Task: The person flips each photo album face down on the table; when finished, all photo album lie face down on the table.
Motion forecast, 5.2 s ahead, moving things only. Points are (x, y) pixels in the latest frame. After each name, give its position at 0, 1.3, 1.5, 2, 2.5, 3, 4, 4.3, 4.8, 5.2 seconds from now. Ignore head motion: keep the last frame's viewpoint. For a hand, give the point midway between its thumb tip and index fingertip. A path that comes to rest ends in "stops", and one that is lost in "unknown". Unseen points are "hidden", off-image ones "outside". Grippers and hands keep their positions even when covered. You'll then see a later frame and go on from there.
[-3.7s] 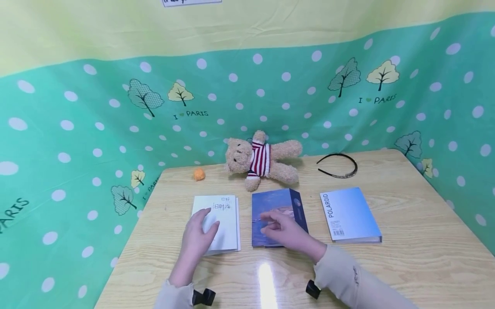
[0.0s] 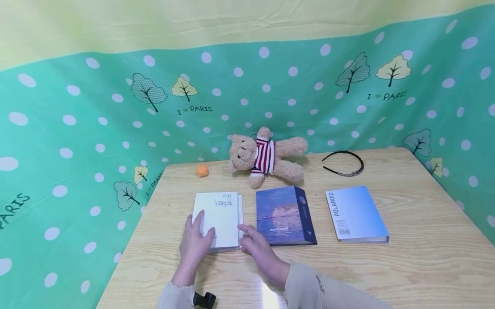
white photo album: (217, 221) (214, 220) (214, 219) (215, 218) (216, 219) (216, 219) (222, 212) stops
left hand: (202, 222) (197, 221) (197, 221) (200, 221) (211, 225) (227, 228) (224, 222) (220, 219) (216, 219) (204, 215)
right hand: (235, 233) (233, 232) (232, 232) (233, 228) (234, 227) (237, 225) (234, 227) (228, 235) (226, 240) (227, 242)

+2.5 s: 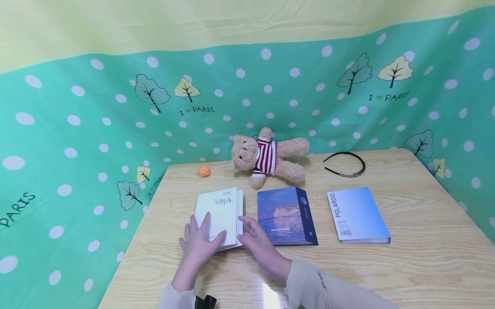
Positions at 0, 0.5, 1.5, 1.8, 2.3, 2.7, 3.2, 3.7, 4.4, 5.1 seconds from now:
left hand: (213, 225) (228, 228) (226, 222) (221, 219) (217, 218) (206, 215) (194, 214) (194, 218) (202, 226) (210, 230)
right hand: (235, 227) (239, 224) (235, 227) (229, 235) (227, 240) (229, 242) (231, 238) (234, 233) (232, 236) (231, 240)

